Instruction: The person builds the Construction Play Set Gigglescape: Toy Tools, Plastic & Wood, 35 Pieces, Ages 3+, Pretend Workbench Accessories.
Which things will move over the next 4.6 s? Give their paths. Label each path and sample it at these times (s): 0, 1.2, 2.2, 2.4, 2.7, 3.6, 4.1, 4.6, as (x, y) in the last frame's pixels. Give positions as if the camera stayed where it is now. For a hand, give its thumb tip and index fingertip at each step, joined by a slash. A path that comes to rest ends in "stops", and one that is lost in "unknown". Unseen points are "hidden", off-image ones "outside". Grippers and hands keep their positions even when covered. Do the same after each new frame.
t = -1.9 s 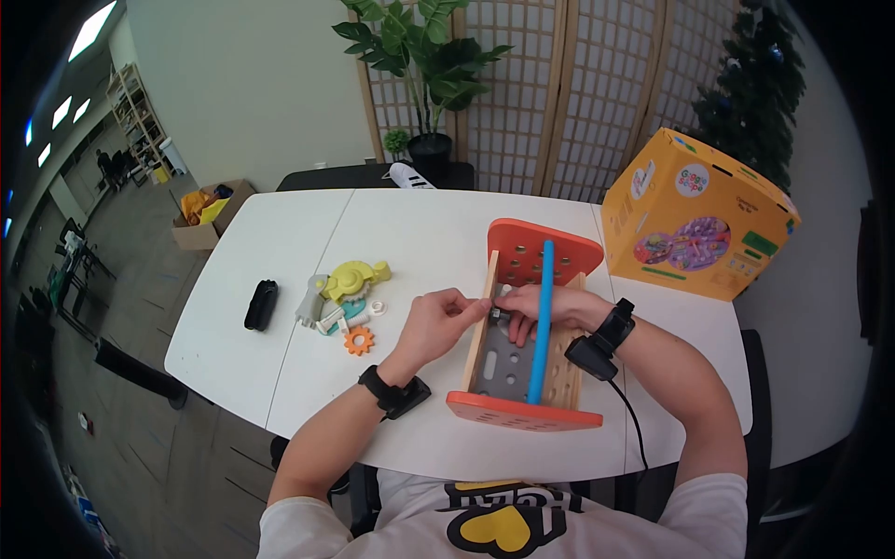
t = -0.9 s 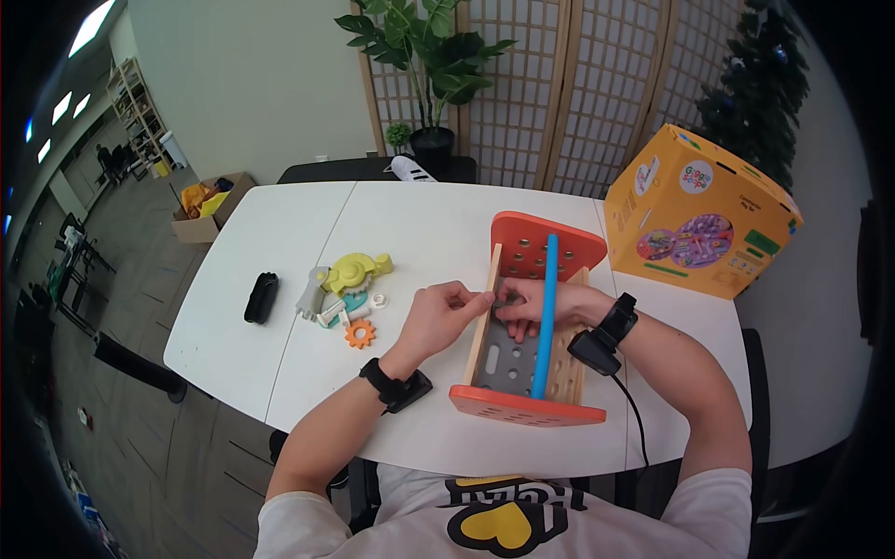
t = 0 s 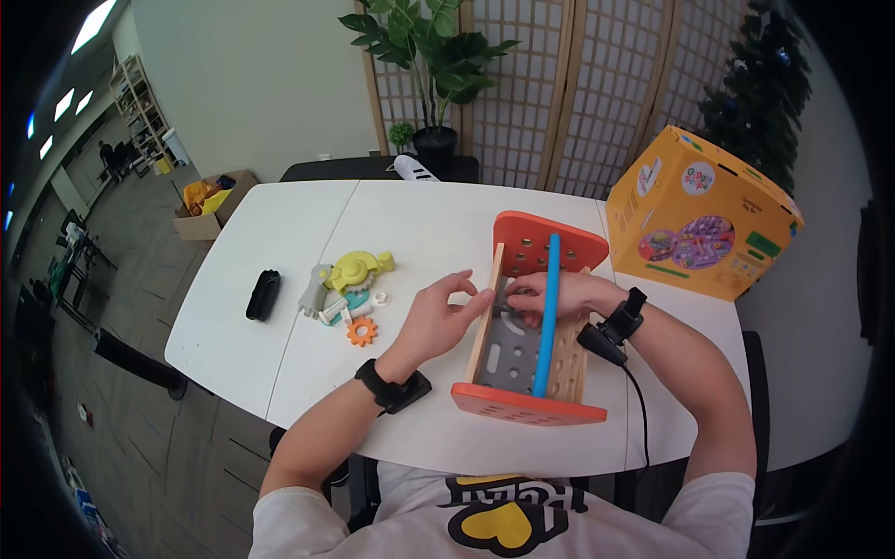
toy workbench with red ends: (536, 321) (496, 300) (512, 266) (514, 273) stops
orange toy gear: (361, 331) (361, 331) (361, 331) (361, 331) (361, 331) (353, 329) (359, 319) (383, 342)
white toy bolt: (331, 312) (331, 312) (331, 312) (331, 312) (331, 311) (328, 310) (311, 299) (398, 333)
gray toy bolt: hidden hidden (546, 281) (549, 294) (549, 305) stops
left hand: (488, 295)/(477, 298) (402, 303)/(419, 324) (398, 309)/(433, 265) (396, 324)/(435, 275) (380, 324)/(401, 294) (327, 326)/(322, 310) (306, 319)/(298, 298) (398, 368)/(371, 310)
right hand: (509, 299)/(515, 306) (586, 239)/(562, 255) (578, 323)/(593, 248) (581, 326)/(596, 253) (591, 330)/(593, 291) (374, 349)/(371, 334) (372, 335)/(370, 320) (403, 363)/(388, 311)

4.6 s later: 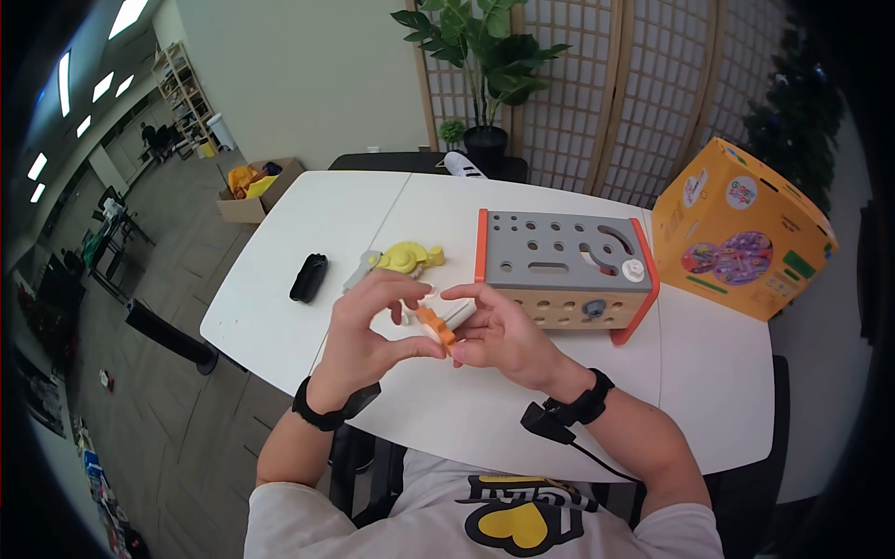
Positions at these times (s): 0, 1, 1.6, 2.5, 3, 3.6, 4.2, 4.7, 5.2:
orange toy gear: (436, 327) (546, 333) (552, 315) (542, 306) (542, 306) (540, 318) (550, 322) (591, 302) (591, 300)
white toy bolt: (450, 320) (544, 321) (546, 322) (542, 318) (542, 318) (541, 329) (553, 332) (599, 309) (599, 308)
yellow and gray toy saw: (401, 259) (401, 259) (401, 259) (404, 260) (397, 204) (508, 203) (512, 218) (567, 211) (570, 211)
white toy bolt: (416, 313) (416, 313) (416, 313) (416, 313) (416, 313) (416, 313) (411, 307) (407, 303) (457, 285)
gray toy bolt: (594, 309) (594, 309) (594, 309) (594, 309) (594, 309) (592, 317) (600, 313) (626, 282) (626, 281)
left hand: (447, 354)/(426, 296) (546, 349)/(551, 282) (548, 337)/(563, 273) (377, 266)/(366, 231) (369, 229)/(363, 197) (503, 213)/(496, 167) (503, 233)/(494, 181) (407, 322)/(409, 298) (453, 304)/(454, 286)
right hand: (453, 350)/(441, 299) (549, 349)/(553, 327) (556, 328)/(557, 310) (642, 286)/(644, 257) (621, 301)/(616, 269) (622, 305)/(614, 275) (633, 294)/(618, 269) (653, 262)/(630, 234) (651, 259)/(630, 233)

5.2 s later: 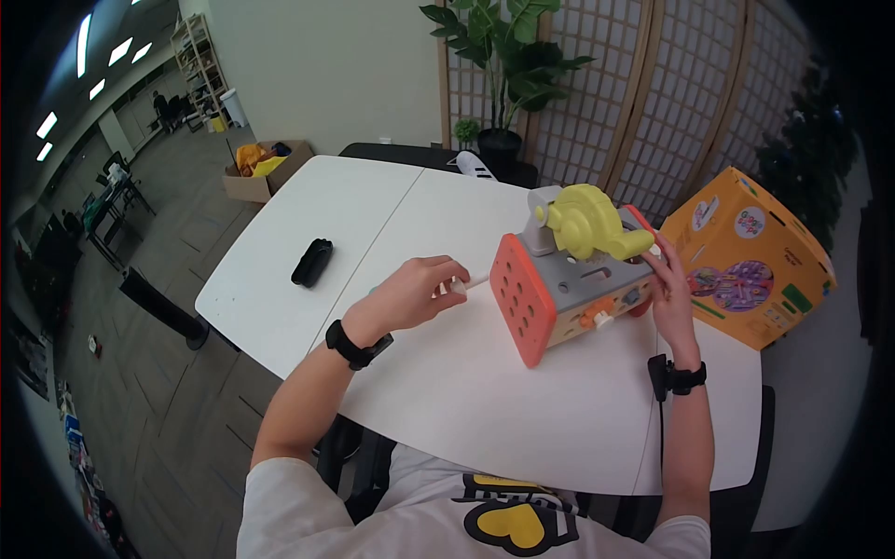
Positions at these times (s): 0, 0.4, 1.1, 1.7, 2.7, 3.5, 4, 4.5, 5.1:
toy workbench with red ends: (573, 286) (579, 284) (585, 286) (584, 295) (579, 308) stops
orange toy gear: (596, 312) (595, 311) (587, 318) (572, 273) (552, 265) stops
white toy bolt: (603, 320) (600, 320) (592, 327) (578, 268) (554, 255) stops
yellow and gray toy saw: (583, 222) (579, 219) (568, 221) (517, 168) (505, 219) stops
white toy bolt: (468, 284) (501, 260) (501, 261) hidden hidden (485, 317) stops
white toy nut: (435, 285) (435, 285) (435, 285) (435, 285) (435, 285) (461, 273) (530, 312) (525, 322) (509, 313)
gray toy bolt: (631, 296) (631, 297) (628, 305) (622, 270) (599, 262) stops
left hand: (461, 302)/(463, 285) (510, 277)/(503, 255) (520, 345)/(514, 266) (501, 310)/(493, 253) (485, 302)/(479, 308) (459, 282)/(467, 265) (522, 331)/(529, 308) (474, 296)/(475, 288) (477, 317)/(476, 308)
right hand: (657, 278)/(640, 250) (658, 281)/(641, 253) (646, 292)/(647, 280) (658, 289)/(647, 285) (659, 273)/(643, 281) (572, 342)/(568, 316) (540, 320)/(530, 296) (528, 328)/(530, 318) (522, 323)/(516, 315)

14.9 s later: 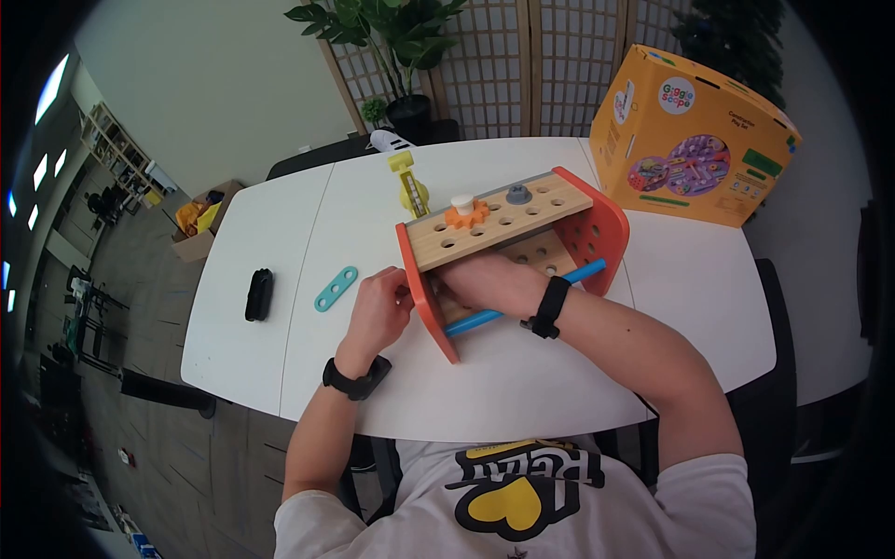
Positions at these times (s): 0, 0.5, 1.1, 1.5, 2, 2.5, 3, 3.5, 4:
toy workbench with red ends: (509, 254) (509, 254) (509, 254) (505, 253) (497, 238) (483, 227) stops
orange toy gear: (467, 214) (467, 214) (467, 214) (467, 214) (455, 208) (461, 256) (466, 264) stops
white toy bolt: (463, 203) (463, 203) (463, 203) (463, 203) (454, 195) (467, 267) (471, 274) stops
yellow and gray toy saw: (411, 187) (411, 187) (411, 187) (411, 187) (387, 151) (377, 143) (389, 166) stops
teal three-hole strip: (336, 288) (336, 288) (336, 288) (336, 288) (336, 288) (337, 285) (337, 282) (332, 235) (408, 234)
gray toy bolt: (519, 193) (519, 193) (519, 193) (519, 193) (513, 187) (522, 238) (521, 248) stops
left hand: (411, 295)/(419, 282) (410, 294)/(419, 282) (404, 291)/(407, 284) (383, 230)/(407, 260) (383, 231)/(392, 232) (394, 281)/(383, 216) (350, 295)/(339, 267) (331, 252)/(324, 234) (391, 251)/(398, 220)
right hand: (449, 283)/(436, 273) (445, 284)/(439, 276) (498, 289)/(493, 275) (610, 170)/(600, 190) (594, 186)/(568, 187) (581, 247)/(569, 203) (570, 248)/(567, 213) stops

